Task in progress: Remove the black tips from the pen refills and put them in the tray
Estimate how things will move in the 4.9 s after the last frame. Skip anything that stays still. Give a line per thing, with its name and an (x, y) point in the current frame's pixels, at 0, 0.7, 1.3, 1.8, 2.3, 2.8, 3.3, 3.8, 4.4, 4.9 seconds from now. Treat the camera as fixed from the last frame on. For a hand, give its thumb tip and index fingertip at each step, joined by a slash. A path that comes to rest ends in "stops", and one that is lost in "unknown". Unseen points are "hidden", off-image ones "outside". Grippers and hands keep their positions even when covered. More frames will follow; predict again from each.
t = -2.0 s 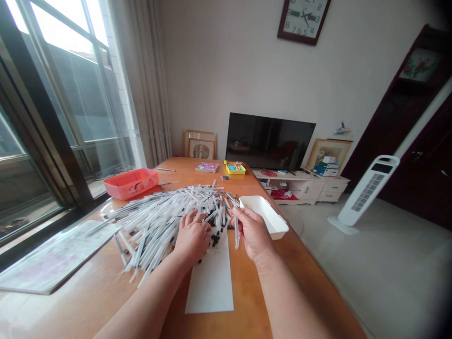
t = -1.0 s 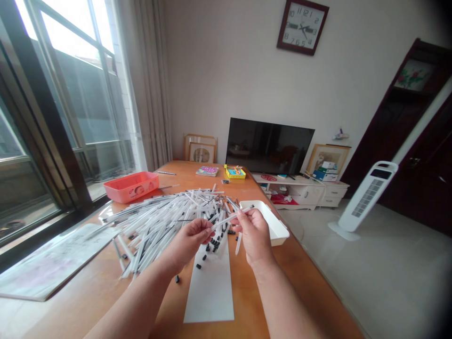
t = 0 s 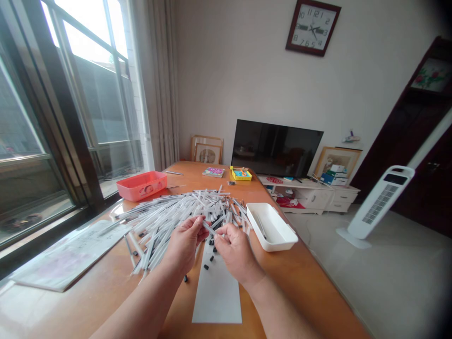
white plastic tray: (271, 226) (271, 226) (271, 226) (271, 226) (271, 226) (271, 226) (281, 217) (279, 222) stops
translucent pen barrel: (213, 232) (218, 232) (255, 200) (264, 224) hidden hidden hidden hidden hidden hidden
left hand: (205, 218)/(205, 218) (204, 214)/(203, 215) (205, 213)/(201, 209) (208, 217)/(205, 214) (207, 218)/(205, 216) (207, 219)/(205, 216) (208, 218)/(206, 217) (207, 218)/(205, 216) (203, 214)/(200, 213) (202, 227)/(204, 227)
right hand: (216, 238)/(216, 240) (227, 227)/(223, 237) (261, 212)/(258, 217) (268, 218)/(268, 219) (262, 213)/(264, 210) (261, 219)/(264, 219) (258, 243)/(265, 240) unknown

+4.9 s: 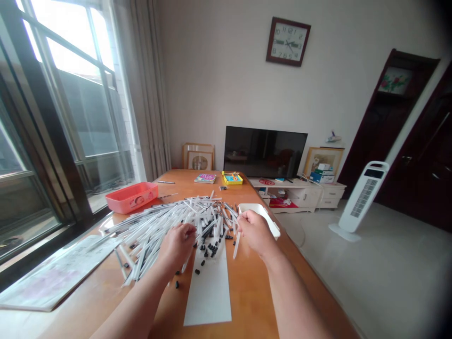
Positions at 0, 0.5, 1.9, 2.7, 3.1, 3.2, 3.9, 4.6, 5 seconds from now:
translucent pen barrel: hidden hidden (221, 225) (229, 219) (227, 219) (224, 226) (206, 241) (208, 240) (211, 235)
thin black ink refill: hidden hidden hidden hidden (197, 218) (196, 218) (189, 214) (191, 211) (197, 215)
left hand: (193, 234)/(196, 234) (197, 239)/(197, 243) (200, 228)/(199, 226) (206, 241)/(206, 244) (202, 232)/(201, 234) unknown
right hand: (242, 220)/(239, 225) (233, 227)/(232, 232) (226, 232)/(223, 235) (231, 228)/(229, 232) (230, 229)/(228, 234) (226, 234)/(225, 237) (214, 252)/(213, 257) (214, 250)/(214, 255) (216, 246)/(215, 250)

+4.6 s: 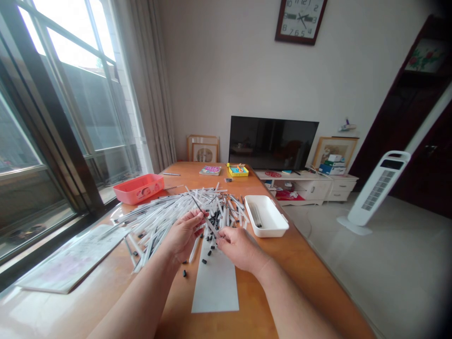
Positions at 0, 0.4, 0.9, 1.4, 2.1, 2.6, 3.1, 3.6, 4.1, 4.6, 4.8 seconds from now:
translucent pen barrel: (214, 231) (217, 226) (222, 215) (231, 212) (228, 216) (229, 215) (227, 216) (216, 223) (210, 231) stops
thin black ink refill: (196, 202) (202, 205) (213, 196) (204, 207) (190, 222) (188, 224) (188, 224) (197, 218) (199, 220) hidden hidden
left hand: (206, 215)/(202, 216) (206, 214)/(209, 210) (197, 210)/(198, 206) (199, 213)/(198, 210) (186, 239)/(188, 240) (176, 253)/(181, 251) (180, 251)/(181, 252) (192, 219)/(192, 219) (194, 219)/(194, 217) (197, 219)/(198, 220) (198, 220)/(198, 221)
right hand: (220, 240)/(220, 246) (222, 237)/(221, 241) (224, 231)/(223, 232) (230, 223)/(229, 225) (229, 226)/(230, 228) (229, 227)/(230, 229) (228, 228)/(228, 230) (221, 236)/(220, 240) (217, 242)/(217, 249) stops

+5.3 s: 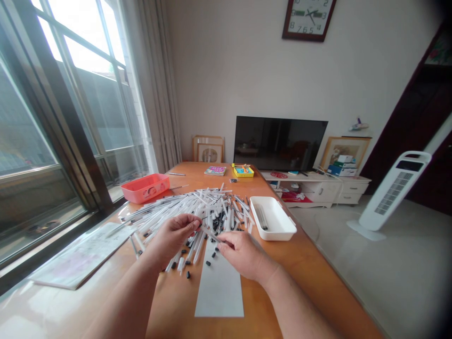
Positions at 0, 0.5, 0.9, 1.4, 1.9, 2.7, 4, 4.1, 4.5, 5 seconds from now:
left hand: (202, 223)/(202, 226) (203, 223)/(203, 228) (204, 224)/(203, 228) (204, 221)/(205, 223) (201, 218)/(201, 224) (200, 217)/(203, 219) (201, 218)/(202, 216) stops
right hand: (223, 245)/(220, 253) (223, 246)/(219, 252) (222, 246)/(219, 253) (222, 243)/(221, 252) (221, 241)/(218, 238) (219, 236)/(218, 248) (216, 239)/(219, 240) (217, 236)/(218, 244) stops

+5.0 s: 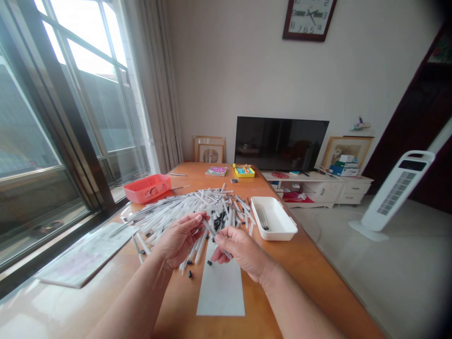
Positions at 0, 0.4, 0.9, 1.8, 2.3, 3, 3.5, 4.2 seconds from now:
translucent pen barrel: (218, 239) (218, 241) (219, 241) (243, 222) (246, 222) (247, 222) (247, 221) (240, 221)
small black pen tip: hidden hidden hidden hidden (190, 262) (190, 262) (191, 261) (207, 231)
left hand: (202, 219)/(204, 215) (202, 219)/(206, 215) (205, 220)/(208, 217) (209, 219)/(208, 219) (198, 232)/(199, 232) (181, 263)/(186, 260) (182, 265)/(183, 263) (209, 227)/(205, 231)
right hand: (216, 235)/(217, 244) (219, 237)/(215, 250) (215, 237)/(215, 246) (241, 215)/(243, 221) (244, 215)/(245, 220) (246, 214)/(246, 220) (246, 214)/(247, 221) (243, 214)/(244, 218)

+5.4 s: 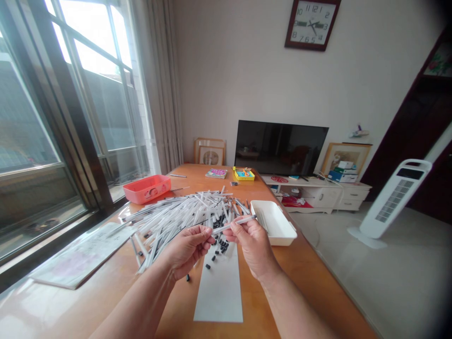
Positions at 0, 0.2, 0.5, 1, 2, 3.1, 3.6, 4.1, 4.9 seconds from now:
translucent pen barrel: (232, 225) (231, 225) (231, 225) (231, 223) (272, 205) hidden hidden hidden hidden
left hand: (214, 231)/(210, 235) (213, 231)/(210, 234) (213, 231)/(211, 233) (212, 228)/(209, 232) (207, 221)/(207, 225) (206, 222)/(205, 226) (201, 239)/(201, 241) (199, 252)/(193, 257) (208, 231)/(207, 237)
right hand: (235, 222)/(234, 223) (234, 223)/(233, 223) (234, 222)/(233, 223) (231, 222)/(232, 223) (279, 212)/(279, 212) (271, 217)/(269, 214) (243, 227)/(241, 231) (238, 233)/(236, 237) (224, 233)/(226, 242)

